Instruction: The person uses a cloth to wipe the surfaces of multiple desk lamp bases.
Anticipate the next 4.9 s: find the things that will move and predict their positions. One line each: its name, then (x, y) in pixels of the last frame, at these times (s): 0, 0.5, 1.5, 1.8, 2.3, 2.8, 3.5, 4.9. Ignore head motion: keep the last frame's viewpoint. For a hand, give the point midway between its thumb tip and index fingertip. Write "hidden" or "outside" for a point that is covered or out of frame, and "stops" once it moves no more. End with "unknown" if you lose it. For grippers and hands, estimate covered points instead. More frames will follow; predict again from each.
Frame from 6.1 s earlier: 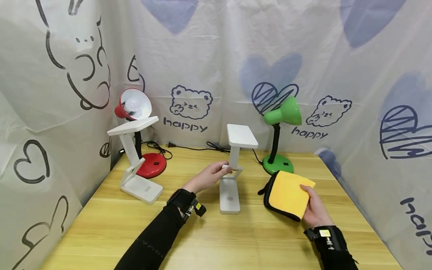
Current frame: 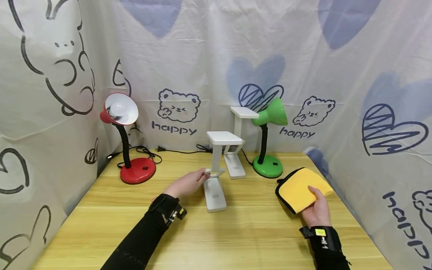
yellow cloth with black trim: (302, 189) (302, 189) (250, 192) (228, 202) (220, 198) (215, 191) (218, 199) (213, 191)
left hand: (207, 176) (219, 172) stops
right hand: (307, 184) (306, 184) (250, 190) (224, 207) (214, 206) (210, 194) (211, 207) (208, 192)

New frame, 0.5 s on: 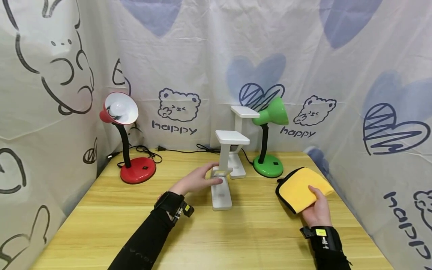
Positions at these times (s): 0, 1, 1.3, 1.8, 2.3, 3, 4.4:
yellow cloth with black trim: (302, 189) (251, 192) (228, 202) (221, 198) (215, 191) (219, 199) (213, 190)
right hand: (307, 184) (251, 190) (224, 207) (214, 206) (211, 194) (211, 207) (208, 192)

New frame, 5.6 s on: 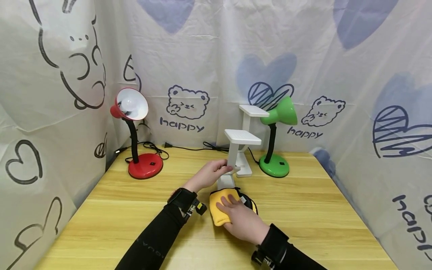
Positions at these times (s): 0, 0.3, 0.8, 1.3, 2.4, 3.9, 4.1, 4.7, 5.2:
white folding desk lamp: (232, 160) (232, 159) (232, 160) (233, 159) (232, 159) (229, 160) (225, 161) stops
yellow cloth with black trim: (225, 205) (223, 198) (219, 190) (219, 191) (222, 195) (249, 209) (255, 193) (232, 188) (231, 187)
left hand: (230, 169) (230, 169) (230, 170) (230, 169) (229, 170) (227, 170) (223, 172) stops
right hand: (218, 213) (216, 205) (214, 191) (215, 193) (217, 200) (243, 207) (251, 182) (225, 178) (227, 180)

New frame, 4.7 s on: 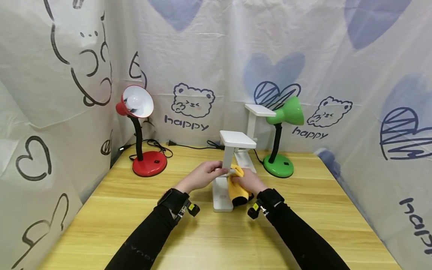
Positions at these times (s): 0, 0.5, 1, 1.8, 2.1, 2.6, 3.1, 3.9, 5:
yellow cloth with black trim: (237, 187) (236, 186) (241, 199) (242, 210) (238, 192) (237, 189) (241, 207) (239, 201) (245, 216)
right hand: (230, 177) (232, 179) (236, 194) (236, 201) (233, 185) (232, 181) (236, 199) (234, 192) (238, 208)

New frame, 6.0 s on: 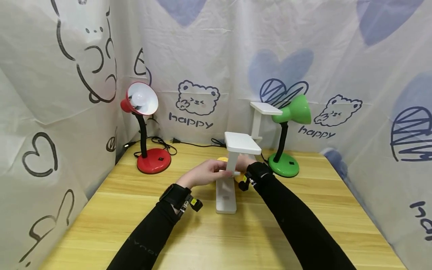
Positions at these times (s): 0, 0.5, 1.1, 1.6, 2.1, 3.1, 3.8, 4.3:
yellow cloth with black trim: (223, 160) (224, 159) (222, 159) (234, 171) (245, 182) (223, 207) (239, 209) (238, 209)

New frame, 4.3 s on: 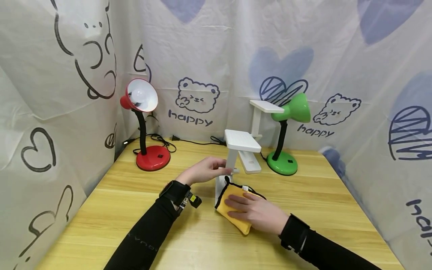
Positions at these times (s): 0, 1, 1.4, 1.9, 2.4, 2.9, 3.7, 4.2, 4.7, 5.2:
yellow cloth with black trim: (237, 207) (243, 206) (241, 207) (218, 204) (210, 202) (205, 200) (213, 210) (207, 202) (207, 202) (216, 211)
right hand: (235, 214) (241, 214) (238, 214) (216, 212) (215, 202) (210, 189) (215, 213) (213, 198) (211, 196) (213, 217)

